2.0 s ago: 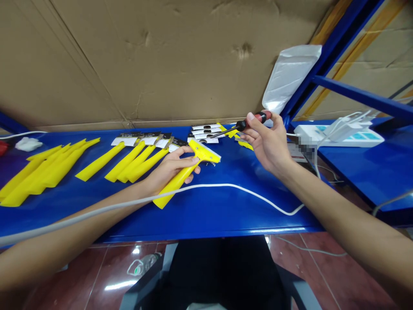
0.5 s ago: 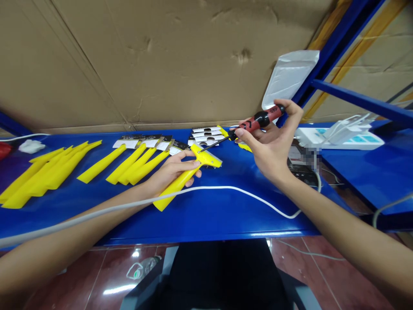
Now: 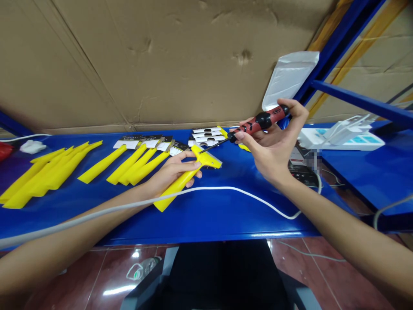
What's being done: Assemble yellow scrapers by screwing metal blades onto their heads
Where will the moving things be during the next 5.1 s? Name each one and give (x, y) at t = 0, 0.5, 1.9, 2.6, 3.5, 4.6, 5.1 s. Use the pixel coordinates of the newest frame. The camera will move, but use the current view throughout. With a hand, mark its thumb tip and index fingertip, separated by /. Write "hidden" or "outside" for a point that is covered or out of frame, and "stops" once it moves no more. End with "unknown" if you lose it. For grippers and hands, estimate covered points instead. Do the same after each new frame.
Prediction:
red and black screwdriver: (248, 127) (247, 129) (217, 104) (214, 109) (209, 104) (208, 100) (211, 104)
right hand: (235, 139)/(281, 97) (229, 148)/(272, 104) (216, 114)/(216, 89) (224, 121)/(215, 102) (205, 122)/(206, 107) (207, 117)/(204, 98) (208, 118)/(204, 106)

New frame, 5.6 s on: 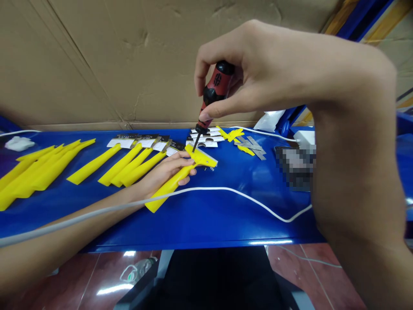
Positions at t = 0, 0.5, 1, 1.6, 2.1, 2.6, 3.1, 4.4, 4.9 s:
right hand: (208, 121)/(205, 102) (209, 119)/(203, 99) (214, 119)/(205, 107) (215, 119)/(209, 106) (216, 119)/(208, 103) (213, 119)/(218, 105) (196, 118)/(218, 111) (202, 113)/(208, 99) (209, 119)/(203, 105)

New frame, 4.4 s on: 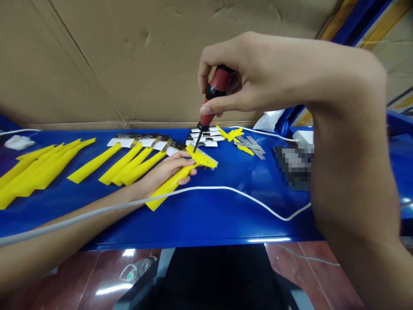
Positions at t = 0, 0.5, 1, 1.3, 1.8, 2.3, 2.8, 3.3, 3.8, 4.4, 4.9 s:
red and black screwdriver: (210, 101) (210, 102) (215, 105) (214, 101) (215, 103) (216, 104) (218, 109) (215, 108) (213, 111) (213, 108) (216, 113)
right hand: (203, 113)/(209, 100) (210, 119)/(203, 105) (214, 118)/(212, 106) (205, 114)/(213, 104) (211, 120)/(211, 105) (215, 121)/(215, 106) (208, 119)/(227, 105) (202, 121)/(228, 111) (218, 125)/(216, 98) (204, 121)/(229, 106) (196, 113)/(228, 116)

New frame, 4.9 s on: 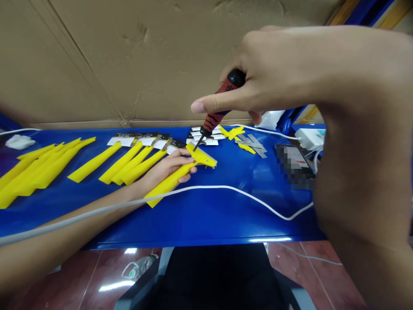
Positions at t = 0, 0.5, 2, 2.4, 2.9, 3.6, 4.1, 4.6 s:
red and black screwdriver: (216, 110) (214, 102) (219, 106) (218, 106) (218, 108) (219, 112) stops
right hand: (195, 110)/(229, 113) (197, 116)/(218, 104) (215, 120)/(223, 114) (215, 119)/(224, 111) (205, 119)/(224, 112) (202, 117)/(221, 113) (199, 113)/(225, 109) (217, 127)/(222, 108)

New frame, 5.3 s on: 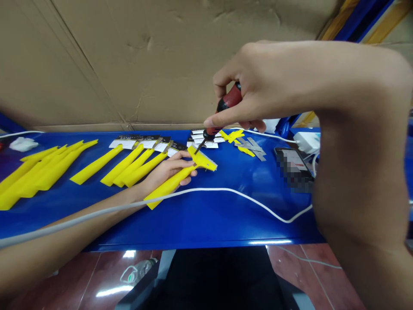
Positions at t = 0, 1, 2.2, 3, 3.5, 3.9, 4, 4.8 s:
yellow scraper with metal blade: (179, 177) (180, 178) (180, 177) (178, 170) (181, 171) (182, 172) (182, 172) (184, 169)
red and black screwdriver: (219, 115) (221, 117) (219, 117) (236, 89) (235, 29) outside outside outside
left hand: (197, 163)/(192, 156) (197, 164)/(193, 157) (198, 163)/(189, 154) (193, 157)/(186, 147) (192, 157)/(188, 147) (192, 157)/(189, 152) (192, 157)/(189, 152) (194, 153)/(193, 152)
right hand: (209, 126)/(228, 116) (205, 113)/(231, 120) (209, 110)/(225, 110) (224, 80)/(254, 90) (239, 40)/(229, 39) unknown

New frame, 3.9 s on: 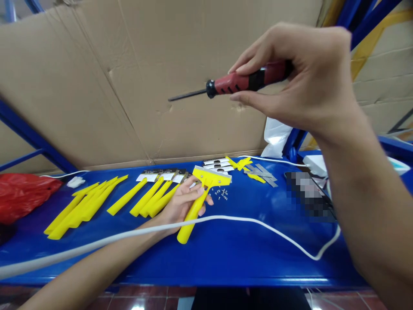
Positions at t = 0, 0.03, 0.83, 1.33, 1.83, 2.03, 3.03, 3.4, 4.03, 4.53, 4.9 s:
yellow scraper with metal blade: (199, 201) (199, 201) (201, 199) (189, 198) (186, 202) (188, 203) (191, 201) (194, 201) (192, 204) (180, 175) (208, 157)
red and black screwdriver: (233, 98) (233, 96) (242, 64) (227, 90) (219, 112) (217, 117) (215, 129) (216, 130) (215, 133) (213, 134) (238, 102)
left hand: (206, 189)/(204, 184) (207, 189)/(204, 184) (208, 185)/(207, 183) (196, 183)/(205, 185) (199, 186)/(199, 206) (200, 189)/(204, 203) (194, 177)/(209, 192) (200, 177)/(215, 191) (205, 182)/(205, 191) (193, 159)/(193, 160) (213, 136)/(215, 138)

